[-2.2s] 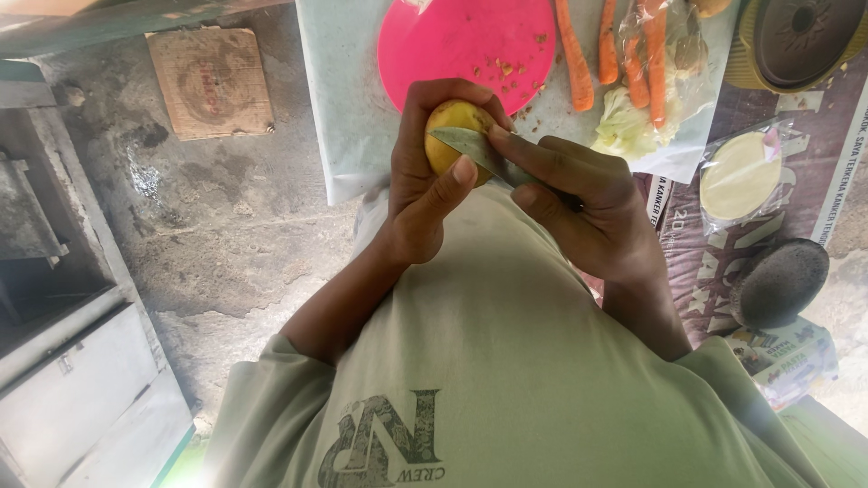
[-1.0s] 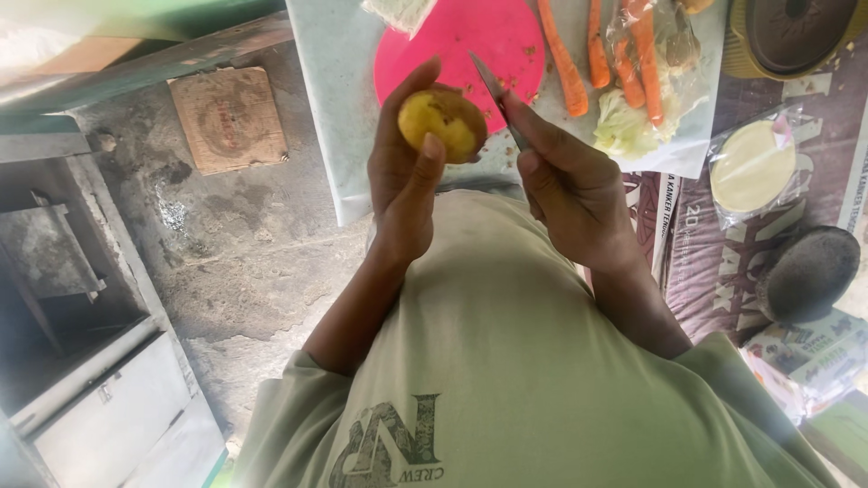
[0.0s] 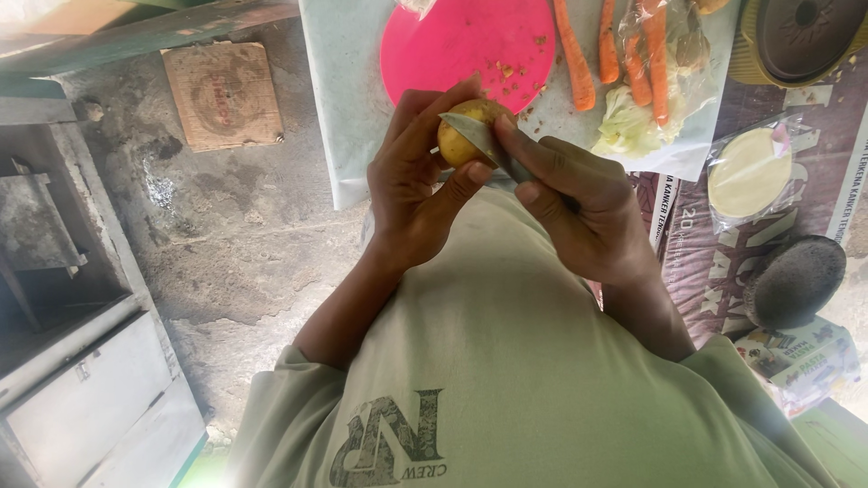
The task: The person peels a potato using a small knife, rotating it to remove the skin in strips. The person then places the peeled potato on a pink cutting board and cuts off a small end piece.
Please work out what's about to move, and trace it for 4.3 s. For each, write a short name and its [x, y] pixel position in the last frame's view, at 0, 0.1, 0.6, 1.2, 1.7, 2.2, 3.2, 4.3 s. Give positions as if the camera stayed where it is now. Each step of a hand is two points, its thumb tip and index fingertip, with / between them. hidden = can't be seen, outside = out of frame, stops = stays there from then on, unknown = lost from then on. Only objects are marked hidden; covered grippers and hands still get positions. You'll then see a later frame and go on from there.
partly peeled yellow potato: [473, 134] [473, 135] [479, 152] [493, 151] [494, 159] [507, 164] [499, 147] [498, 153]
small steel knife: [510, 163] [504, 162] [519, 185] [545, 157] [540, 197] [542, 169] [620, 102] [538, 180]
left hand: [487, 164]/[469, 96] [485, 165]/[466, 96] [501, 191]/[476, 107] [506, 189]/[485, 106] [516, 204]/[493, 117] [535, 204]/[507, 112] [496, 176]/[477, 105] [508, 180]/[489, 114]
right hand: [518, 182]/[509, 121] [514, 183]/[510, 124] [526, 210]/[522, 136] [534, 181]/[564, 119] [536, 214]/[543, 140] [540, 196]/[564, 136] [614, 129]/[646, 64] [556, 211]/[539, 141]

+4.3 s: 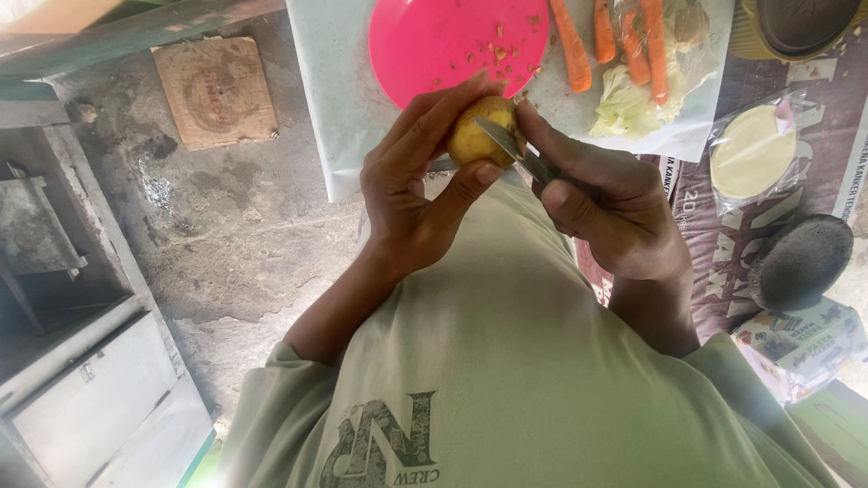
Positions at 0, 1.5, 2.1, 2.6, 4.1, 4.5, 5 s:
partly peeled yellow potato: [486, 133] [477, 125] [479, 79] [429, 19] [435, 20] [432, 24] [425, 31]
small steel knife: [529, 161] [518, 151] [589, 101] [545, 104] [479, 18] [459, 42] [448, 39]
left hand: [497, 162]/[475, 91] [502, 163]/[469, 81] [465, 91]/[449, 37] [442, 27]/outside [458, 38]/outside [429, 28]/[412, 12] [423, 38]/[409, 21]
right hand: [548, 194]/[529, 119] [530, 183]/[532, 117] [599, 118]/[614, 45] [548, 114]/[533, 100] [475, 22]/[466, 0] [469, 53]/[460, 30] [464, 64]/[455, 38]

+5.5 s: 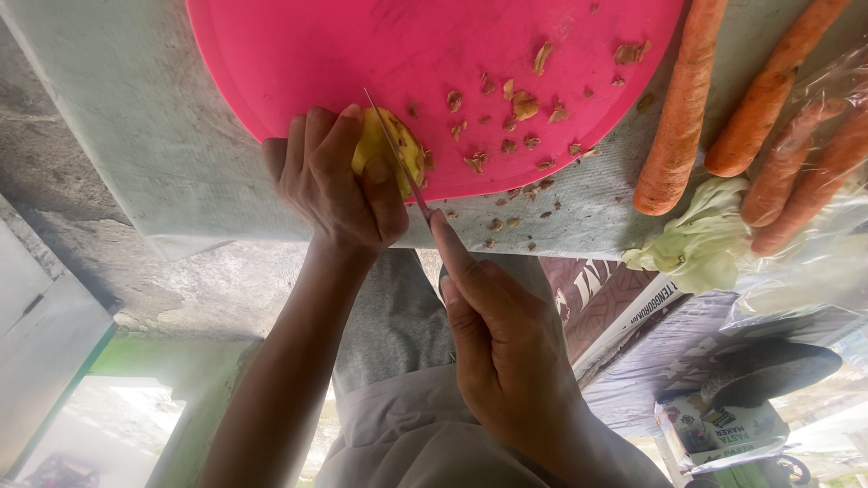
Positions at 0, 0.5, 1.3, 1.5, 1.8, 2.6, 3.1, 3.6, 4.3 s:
partly peeled yellow potato: [388, 150] [383, 149] [375, 146] [392, 150] [382, 140] [392, 148] [382, 151] [325, 334] outside
small steel knife: [425, 210] [416, 193] [425, 174] [467, 171] [470, 225] [477, 231] [468, 240] [448, 444] outside
left hand: [370, 154]/[352, 113] [365, 151]/[347, 112] [363, 146]/[346, 100] [363, 159]/[373, 96] [339, 153]/[353, 106] [350, 152]/[372, 119] [359, 167]/[360, 113] [218, 320]/[323, 269] outside
right hand: [451, 287]/[439, 215] [435, 258]/[421, 187] [429, 190]/[407, 89] [477, 217]/[461, 132] [476, 251]/[460, 190] [482, 250]/[459, 188] [475, 275]/[462, 215] [482, 475]/[444, 432] outside

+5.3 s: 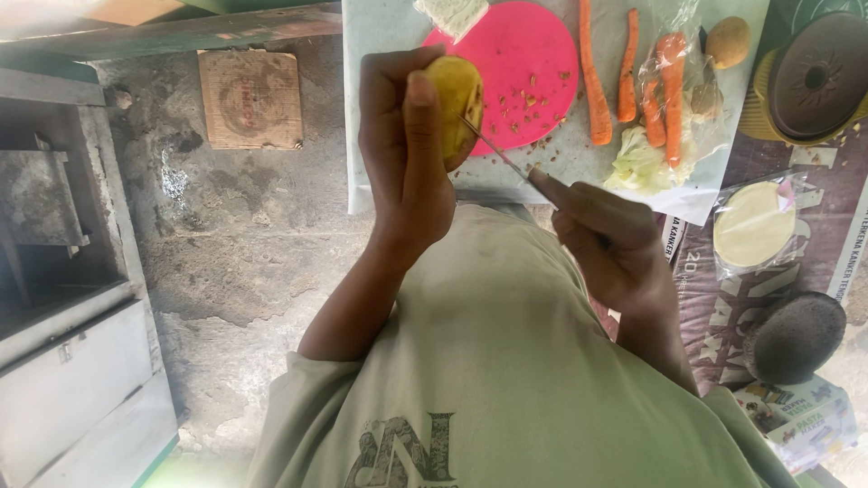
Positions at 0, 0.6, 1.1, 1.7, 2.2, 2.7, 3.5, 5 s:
partly peeled yellow potato: [454, 108] [476, 124] [476, 115] [482, 120] [472, 112] [476, 110] [551, 157] [558, 163]
small steel knife: [525, 176] [537, 183] [539, 179] [547, 187] [552, 179] [569, 169] [647, 151] [640, 154]
left hand: [413, 86]/[437, 69] [432, 69]/[477, 80] [432, 85]/[470, 82] [431, 76]/[494, 96] [419, 102]/[462, 73] [461, 143]/[434, 79] [558, 154]/[542, 119] [555, 145]/[562, 129]
right hand: [561, 220]/[539, 175] [565, 217]/[555, 181] [559, 218]/[552, 176] [563, 206]/[562, 182] [569, 209]/[570, 176] [582, 211]/[586, 169] [575, 169]/[590, 122] [586, 176]/[590, 146]

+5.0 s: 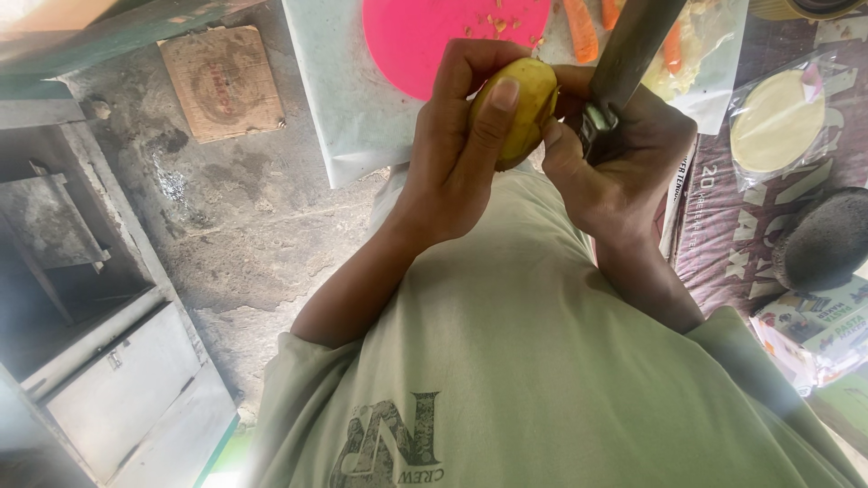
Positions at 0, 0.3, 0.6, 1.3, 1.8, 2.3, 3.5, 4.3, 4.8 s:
partly peeled yellow potato: [517, 111] [517, 112] [502, 100] [505, 103] [494, 89] [491, 88] [456, 91] [449, 110] [459, 84]
small steel knife: [610, 88] [605, 86] [582, 77] [580, 75] [567, 64] [569, 64] [547, 127] [536, 140] [524, 122]
left hand: [503, 88]/[515, 71] [492, 84]/[512, 73] [504, 85]/[495, 66] [512, 96]/[494, 60] [499, 76]/[491, 47] [488, 60]/[493, 49] [417, 10]/[491, 51] [425, 33]/[487, 62] [405, 32]/[476, 49]
right hand: [552, 123]/[553, 88] [553, 123]/[556, 84] [543, 110]/[528, 75] [536, 111]/[530, 82] [527, 89]/[513, 69] [527, 86]/[514, 72] [564, 130]/[553, 155] [552, 141]/[543, 165] [541, 135]/[535, 179]

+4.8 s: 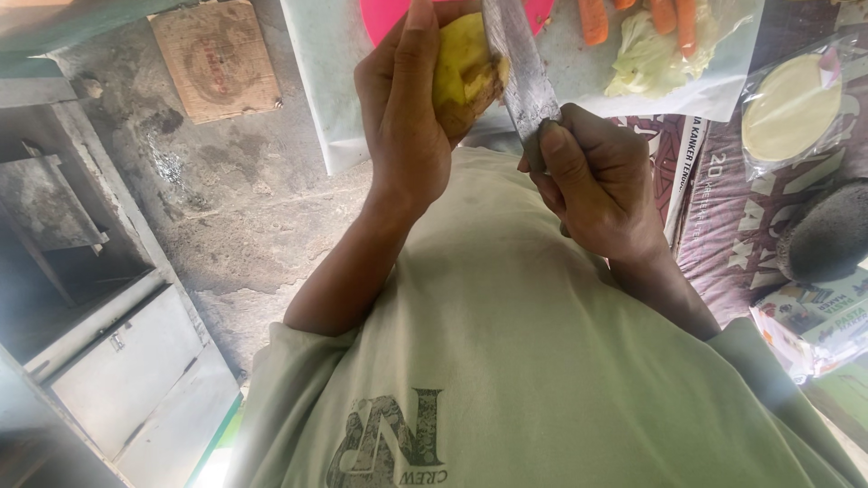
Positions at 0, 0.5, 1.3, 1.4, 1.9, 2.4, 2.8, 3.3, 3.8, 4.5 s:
partly peeled yellow potato: [467, 73] [467, 66] [469, 65] [466, 64] [473, 61] [469, 62] [472, 58] [485, 64] [486, 74] [500, 77]
small steel knife: [536, 115] [532, 102] [533, 105] [528, 102] [535, 97] [538, 101] [537, 97] [539, 86] [542, 109] [553, 121]
left hand: [410, 15]/[486, 34] [393, 45]/[470, 23] [399, 37]/[465, 30] [400, 46]/[466, 35] [428, 72]/[448, 26] [453, 92]/[426, 17] [475, 94]/[425, 33] [509, 109]/[458, 90] [511, 126]/[450, 111] [520, 126]/[470, 119]
right hand: [554, 129]/[546, 176] [548, 116]/[523, 163] [549, 120]/[527, 164] [544, 120]/[521, 163] [552, 113]/[525, 159] [558, 110]/[524, 159] [557, 103]/[524, 157] [561, 101]/[527, 147] [566, 108]/[530, 165] [577, 105]/[539, 161]

